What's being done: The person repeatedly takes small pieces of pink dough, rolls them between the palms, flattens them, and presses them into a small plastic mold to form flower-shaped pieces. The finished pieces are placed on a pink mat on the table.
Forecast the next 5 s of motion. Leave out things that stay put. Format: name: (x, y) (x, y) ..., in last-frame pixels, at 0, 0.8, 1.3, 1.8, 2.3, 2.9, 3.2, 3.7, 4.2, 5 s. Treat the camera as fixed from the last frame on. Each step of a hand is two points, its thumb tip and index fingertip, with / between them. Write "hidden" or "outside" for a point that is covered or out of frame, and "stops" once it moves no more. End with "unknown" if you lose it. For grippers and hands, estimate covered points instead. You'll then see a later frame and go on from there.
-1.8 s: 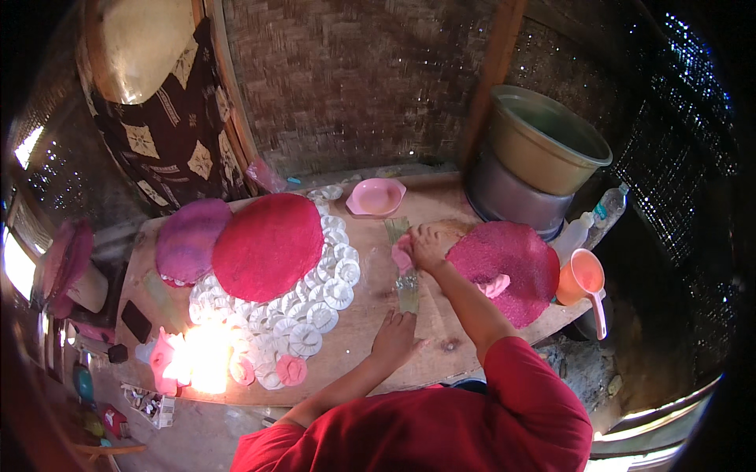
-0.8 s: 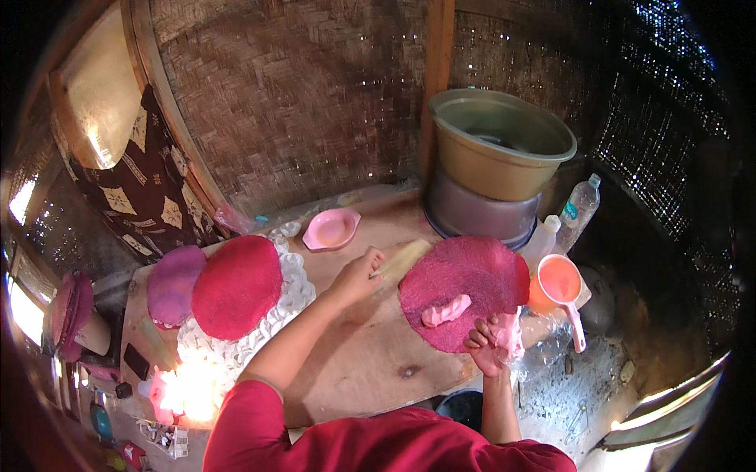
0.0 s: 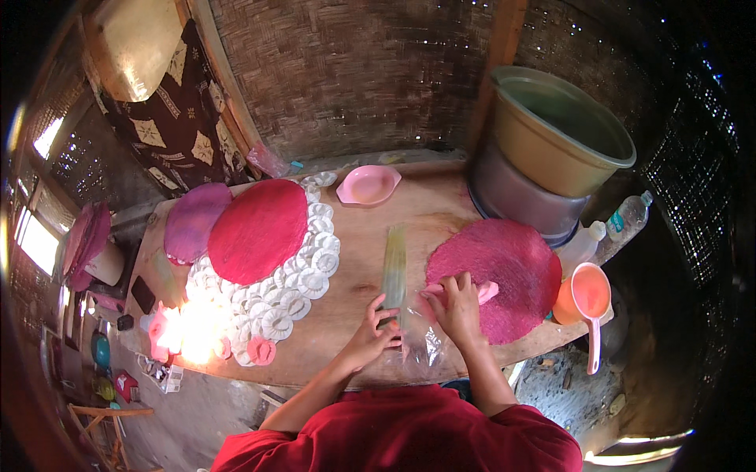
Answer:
clear plastic sheet: (424, 341) (333, 343) stops
pink dough lump: (432, 296) (360, 296) (329, 314) (316, 317) (344, 240) (297, 237) (305, 253) (321, 284) (343, 322) hidden
left hand: (397, 326)/(381, 296) (347, 249)/(381, 253) (312, 280)/(331, 286) (307, 293)/(327, 290) (293, 229)/(330, 216) (239, 209)/(276, 192) (301, 258)/(340, 224) (316, 276)/(368, 240) (323, 293)/(357, 254) (346, 306)/(371, 270)
right hand: (429, 295)/(441, 283) (364, 307)/(361, 288) (368, 229)/(379, 199) (360, 207)/(376, 182) (316, 336)/(312, 280) (321, 325)/(329, 269) (297, 341)/(305, 248) (284, 408)/(261, 299) (309, 338)/(322, 253) (318, 389)/(296, 336)

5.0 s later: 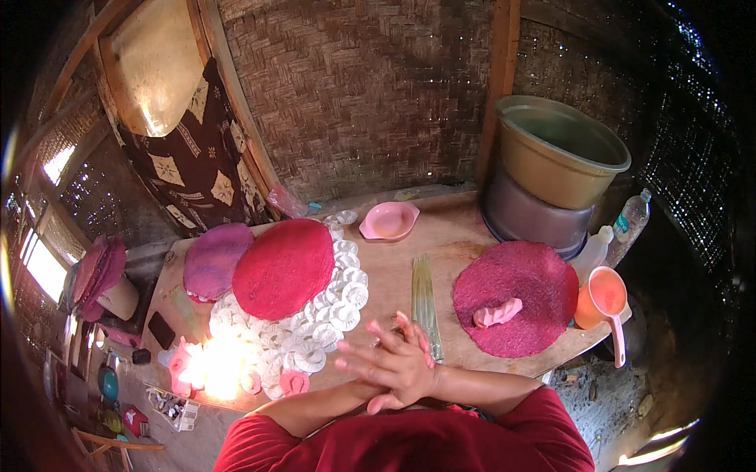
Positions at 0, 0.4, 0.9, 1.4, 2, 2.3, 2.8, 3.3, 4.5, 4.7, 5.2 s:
clear plastic sheet: (389, 363) (389, 363) (389, 363) (390, 345) (393, 342) (392, 363) (372, 336) (426, 304) (400, 272) (393, 326) (399, 318)
pink dough lump: hidden hidden hidden hidden hidden (365, 322) (398, 341) (432, 297) (431, 276) (431, 310) (434, 319)
left hand: (391, 326)/(408, 293) (413, 340)/(418, 303) (481, 435)/(516, 414) (522, 471)/outside (487, 339)/(501, 295) (352, 288)/(382, 278) (406, 309)/(427, 304) (446, 373)/(443, 346) (447, 381)/(438, 351) stops
right hand: (367, 409)/(343, 359) (358, 423)/(340, 360) (470, 290)/(451, 293) (415, 350)/(417, 334) (418, 345)/(422, 320) (419, 346)/(424, 336) (394, 341)/(401, 314) (433, 287)/(435, 283) (422, 282)/(434, 255) (421, 315)/(426, 292) (424, 323)/(432, 295)

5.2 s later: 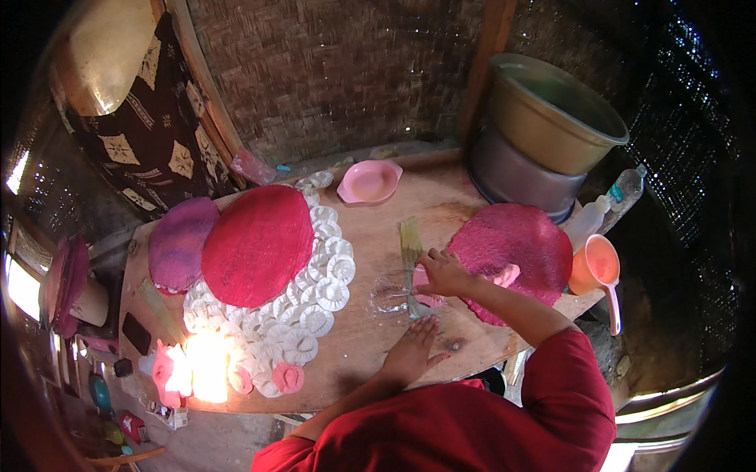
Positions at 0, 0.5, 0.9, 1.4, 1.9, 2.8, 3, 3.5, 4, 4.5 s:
clear plastic sheet: (397, 295) (405, 290) (423, 245) (411, 300) (412, 336) stops
pink dough lump: (425, 287) (424, 261) (422, 217) (446, 254) (416, 276) (424, 277) stops
pink dough flower: hidden hidden hidden hidden hidden (388, 275) (390, 283) (413, 304) (448, 262) (488, 249)
left hand: (447, 354)/(434, 323) (446, 359)/(436, 327) (444, 352)/(436, 322) (396, 288)/(393, 281) (403, 273)/(413, 272) (348, 271)/(376, 263) (346, 272)/(380, 263) (384, 282)/(404, 288) (389, 278)/(392, 262) (397, 309)/(402, 299)
right hand: (416, 292)/(421, 261) (413, 266)/(418, 239) (407, 222)/(413, 202) (448, 244)/(450, 235) (431, 260)/(427, 259) (408, 275)/(395, 277) (421, 269)/(412, 268) (419, 284)/(415, 274) (453, 256)/(454, 251) (496, 235)/(504, 234)

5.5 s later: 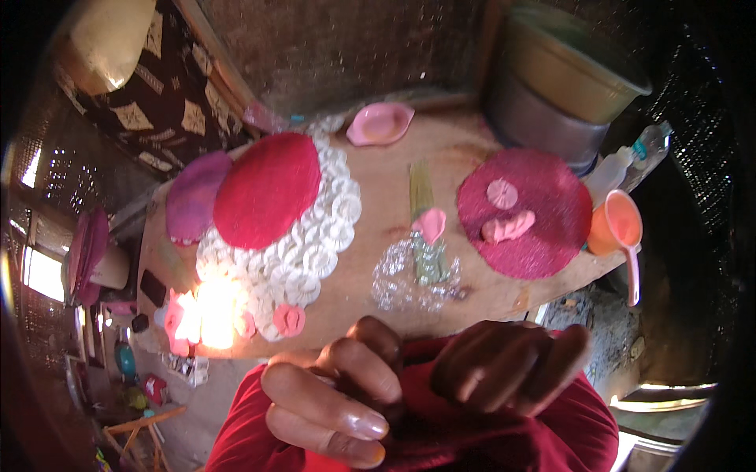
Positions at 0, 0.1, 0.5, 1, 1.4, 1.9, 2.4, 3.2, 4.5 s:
clear plastic sheet: (415, 275) (415, 275) (415, 275) (415, 275) (415, 275) (415, 275) (415, 275) (415, 275) (450, 229)
pink dough lump: (430, 224) (430, 224) (430, 224) (430, 224) (430, 224) (430, 224) (430, 224) (430, 224) (451, 229)
left hand: (387, 454)/(361, 439) outside/(360, 457) outside (402, 471)/(391, 463) outside/(423, 466) (435, 457)/(395, 436) (436, 461)/(390, 431) (358, 417)/(338, 415) (376, 206)/(382, 203)
right hand: (451, 346)/(455, 340) (516, 399)/(511, 396) (550, 454)/(540, 468) (604, 390)/(505, 462) (543, 437)/(468, 460) outside/(400, 459) (442, 469)/(409, 435) (400, 349)/(396, 334) (453, 218)/(439, 207)

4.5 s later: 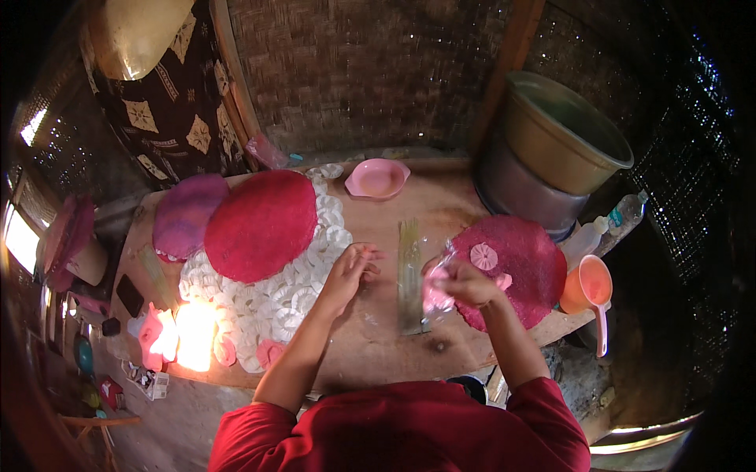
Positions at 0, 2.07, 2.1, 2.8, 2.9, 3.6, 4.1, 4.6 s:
clear plastic sheet: (436, 287) (411, 319) (415, 319) (432, 341) stops
pink dough lump: (437, 287) (470, 250) (474, 247) (414, 284) hidden hidden hidden hidden
pink dough flower: hidden hidden hidden (384, 266) (383, 260) (399, 263) (400, 282) (406, 291)
left hand: (369, 258)/(374, 256) (413, 278)/(410, 264) (418, 269)/(414, 255) (363, 254)/(380, 254) (349, 253)/(376, 248) (400, 270)/(399, 254) (395, 286)/(394, 262) (397, 282)/(390, 266)
right hand: (440, 277)/(427, 266) (457, 249)/(466, 244) (462, 246)/(469, 242) (418, 264)/(421, 258) (412, 261)/(404, 259) (409, 270)/(405, 251) (402, 287)/(402, 278) (418, 290)/(406, 274)

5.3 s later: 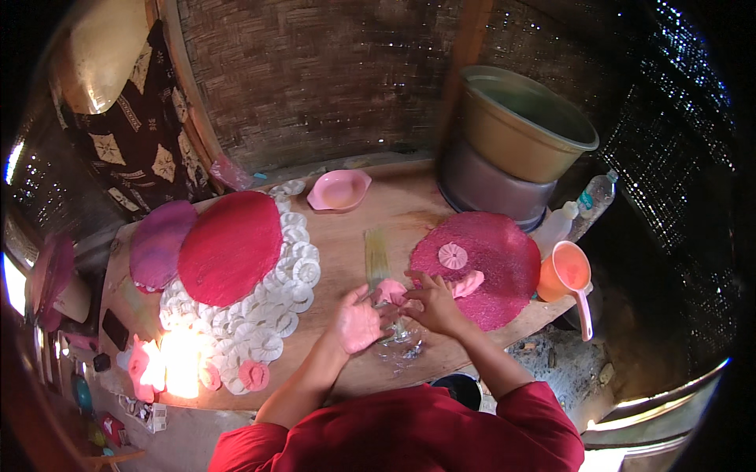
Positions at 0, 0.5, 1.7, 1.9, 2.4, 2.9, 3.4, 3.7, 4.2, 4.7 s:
pink dough flower: (452, 255) (452, 255) (365, 300) (359, 303) (347, 321) (316, 345) hidden hidden hidden hidden
left hand: (367, 286)/(388, 289) (386, 314)/(391, 311) (352, 288)/(366, 287) (361, 308)/(365, 300) (345, 330)/(348, 318) (322, 348)/(317, 333) (183, 359)/(177, 354) (203, 354)/(204, 350) (279, 325)/(265, 318) (356, 327)/(347, 303)
right hand: (413, 307)/(401, 299) (469, 270)/(456, 253) (398, 308)/(377, 291) (390, 320)/(368, 305) (355, 328)/(348, 285) (327, 348)/(307, 308) (346, 324)/(337, 284) (366, 314)/(361, 282) (406, 294)/(403, 271) (398, 295)/(405, 280)

